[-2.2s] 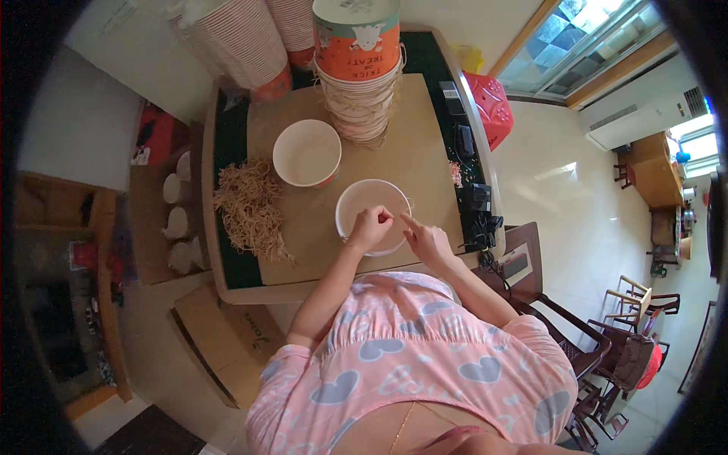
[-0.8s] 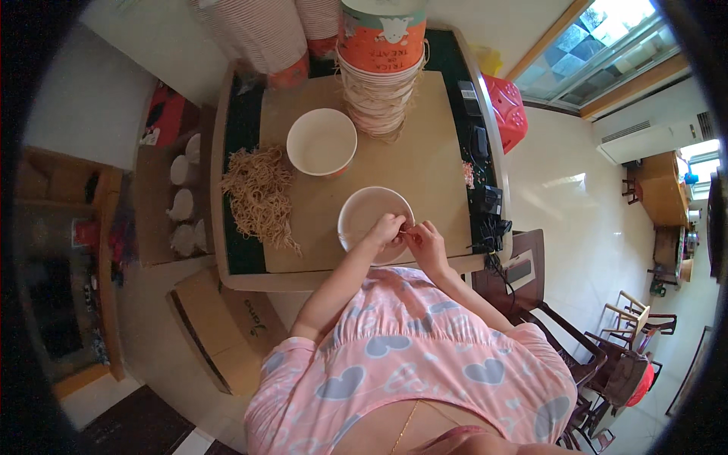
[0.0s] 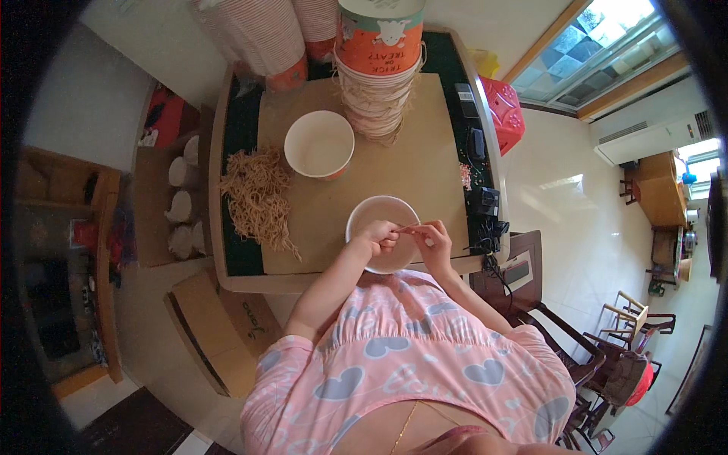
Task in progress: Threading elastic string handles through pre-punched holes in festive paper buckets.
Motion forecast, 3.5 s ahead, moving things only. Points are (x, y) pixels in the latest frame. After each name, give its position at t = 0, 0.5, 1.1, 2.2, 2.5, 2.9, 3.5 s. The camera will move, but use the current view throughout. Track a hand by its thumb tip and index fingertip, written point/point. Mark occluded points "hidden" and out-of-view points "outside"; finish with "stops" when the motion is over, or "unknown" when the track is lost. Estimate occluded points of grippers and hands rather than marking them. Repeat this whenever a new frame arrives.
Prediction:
right hand: (413, 235)/(413, 229) (413, 238)/(413, 233) (409, 218)/(408, 214) (405, 222)/(404, 218) (407, 222)/(405, 219) (407, 220)/(406, 217) (408, 216)/(414, 210)

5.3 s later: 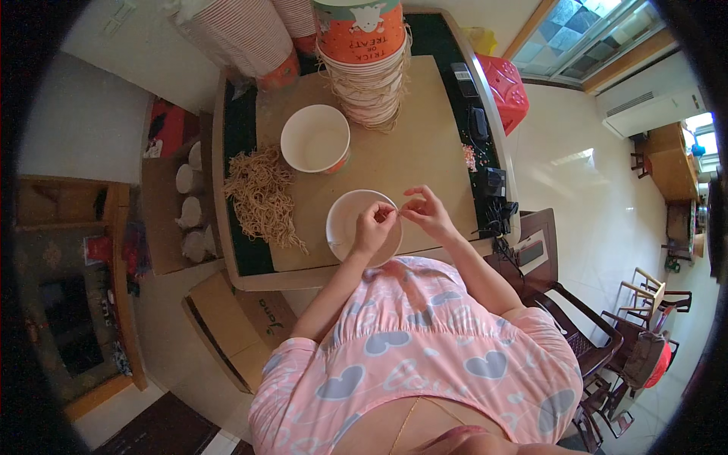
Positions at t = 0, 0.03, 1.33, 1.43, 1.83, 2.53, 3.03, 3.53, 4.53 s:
orange Halloween paper bucket: (364, 227) (364, 227) (366, 226) (365, 226) (367, 228) (364, 221) (365, 215) (366, 216) (360, 212)
tan string handle: (398, 212) (398, 212) (388, 218) (388, 218) (391, 217) (384, 217) (386, 219) (384, 216) (400, 222)
left hand: (393, 212)/(393, 211) (391, 212)/(391, 212) (385, 221)/(386, 218) (384, 221)/(386, 218) (389, 219)/(387, 216) (383, 221)/(383, 219) (382, 219)/(384, 220) (380, 211)/(378, 215) (396, 227)/(393, 231)
right hand: (405, 212)/(407, 195) (404, 212)/(407, 194) (395, 221)/(397, 219) (395, 221)/(397, 218) (396, 220)/(398, 218) (392, 221)/(393, 217) (394, 222)/(394, 219) (393, 221)/(393, 218) (402, 215)/(401, 212)

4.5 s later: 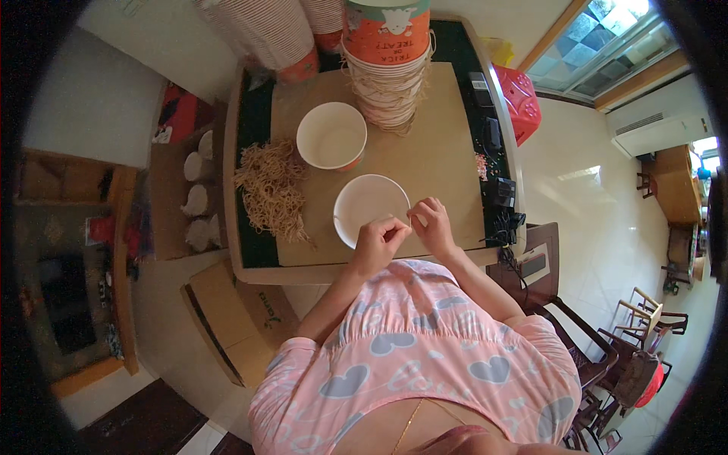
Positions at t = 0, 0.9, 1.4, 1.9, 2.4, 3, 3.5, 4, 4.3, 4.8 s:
orange Halloween paper bucket: (371, 213) (388, 231) (421, 155) (388, 1) (386, 14) stops
orange Halloween paper bucket: (332, 136) (332, 136) (332, 136) (332, 136) (359, 164) (386, 183) (379, 183) stops
tan string handle: (409, 225) (415, 200) (419, 153) (388, 47) (387, 65) stops
tan string handle: hidden hidden hidden hidden hidden hidden (290, 171) (290, 182) (235, 185) (321, 199)
left hand: (406, 230)/(403, 233) (352, 208)/(356, 213) (354, 175)/(346, 132) (331, 46)/(319, 5) (368, 197)/(373, 192) (308, 193)/(307, 192) (300, 174)/(298, 175) (307, 191)/(305, 190) (241, 193)/(239, 193) (309, 209)/(308, 204)
right hand: (412, 218)/(412, 215) (408, 187)/(410, 201) (480, 142)/(470, 115) (458, 20)/outside (423, 179)/(421, 166) (424, 180)/(423, 164) (440, 182)/(440, 168) (436, 186)/(433, 174) (397, 181)/(391, 174) (336, 189)/(329, 191)

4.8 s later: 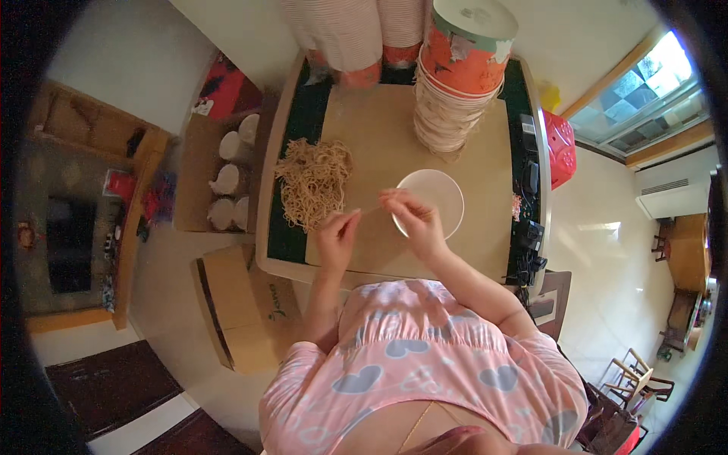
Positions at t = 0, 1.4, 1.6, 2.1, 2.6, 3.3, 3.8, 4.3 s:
orange Halloween paper bucket: (429, 205) (427, 205) (421, 206) (427, 233) (422, 212) (418, 210) (412, 212) (409, 221)
tan string handle: (371, 210) (463, 229) (455, 233) (483, 236) (488, 240) (486, 237) (477, 234) (474, 233)
left hand: (356, 217)/(356, 212) (431, 239)/(433, 230) (424, 221)/(422, 217) (415, 229)/(426, 214) (418, 231)/(425, 205) (423, 233)/(431, 212) (436, 229)/(437, 228) (429, 237)/(433, 228)
right hand: (390, 204)/(382, 204) (471, 233)/(465, 228) (457, 240)/(454, 231) (442, 231)/(444, 229) (429, 233)/(432, 230) (431, 233)/(436, 230) (444, 235)/(445, 232) (445, 243)/(444, 240)

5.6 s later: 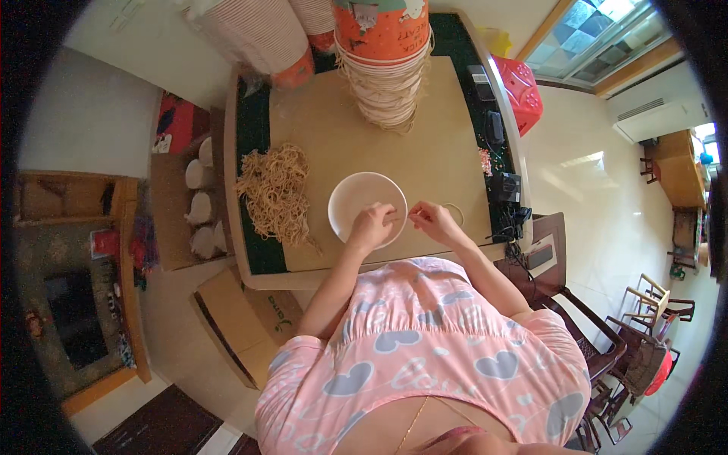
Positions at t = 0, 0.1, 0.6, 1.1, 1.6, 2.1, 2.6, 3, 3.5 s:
orange Halloween paper bucket: (367, 209) (368, 210) (370, 211) (373, 211) (379, 215) (385, 219) (381, 227) (378, 239) (384, 236)
tan string handle: (444, 206) (443, 205) (414, 217) (418, 217) (421, 219) (415, 224) (411, 226) (415, 239) (413, 255)
left hand: (390, 219)/(388, 217) (398, 220)/(397, 217) (394, 216)/(393, 212) (403, 220)/(402, 216) (383, 222)/(379, 222) (400, 212)/(405, 215) (405, 230)/(405, 236) (403, 231)/(407, 238) (408, 257)/(411, 259)
right hand: (412, 217)/(412, 217) (412, 218)/(411, 218) (420, 219)/(421, 217) (419, 220)/(420, 219) (432, 220)/(433, 219) (416, 247)/(410, 240) (413, 233)/(410, 227) (420, 241)/(419, 237) (421, 255)/(419, 252)

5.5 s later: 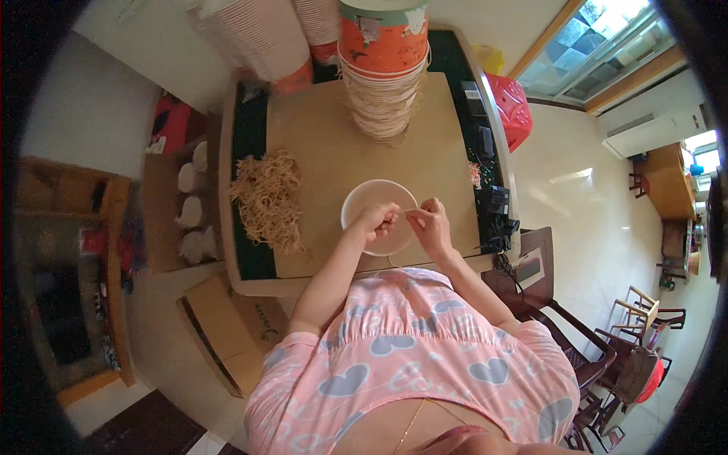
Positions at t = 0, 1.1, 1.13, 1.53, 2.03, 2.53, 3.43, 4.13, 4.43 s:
orange Halloween paper bucket: (379, 217) (384, 236) (385, 236) (385, 231) (367, 208) (358, 214) (356, 218) (357, 211) (358, 210)
tan string handle: (402, 216) (410, 216) (410, 216) (410, 209) (399, 236) (393, 239) stops
left hand: (397, 206)/(391, 217) (411, 214)/(409, 218) (411, 214)/(408, 218) (408, 207)/(410, 210) (403, 206)/(404, 207) (396, 208)/(395, 208) (390, 215)/(389, 213) stops
right hand: (412, 220)/(411, 215) (416, 227)/(413, 222) (416, 227)/(413, 222) (415, 211)/(415, 207) (414, 209)/(414, 207) (403, 205)/(405, 199) (397, 214)/(396, 191) (396, 217)/(395, 194) (395, 219)/(391, 195)

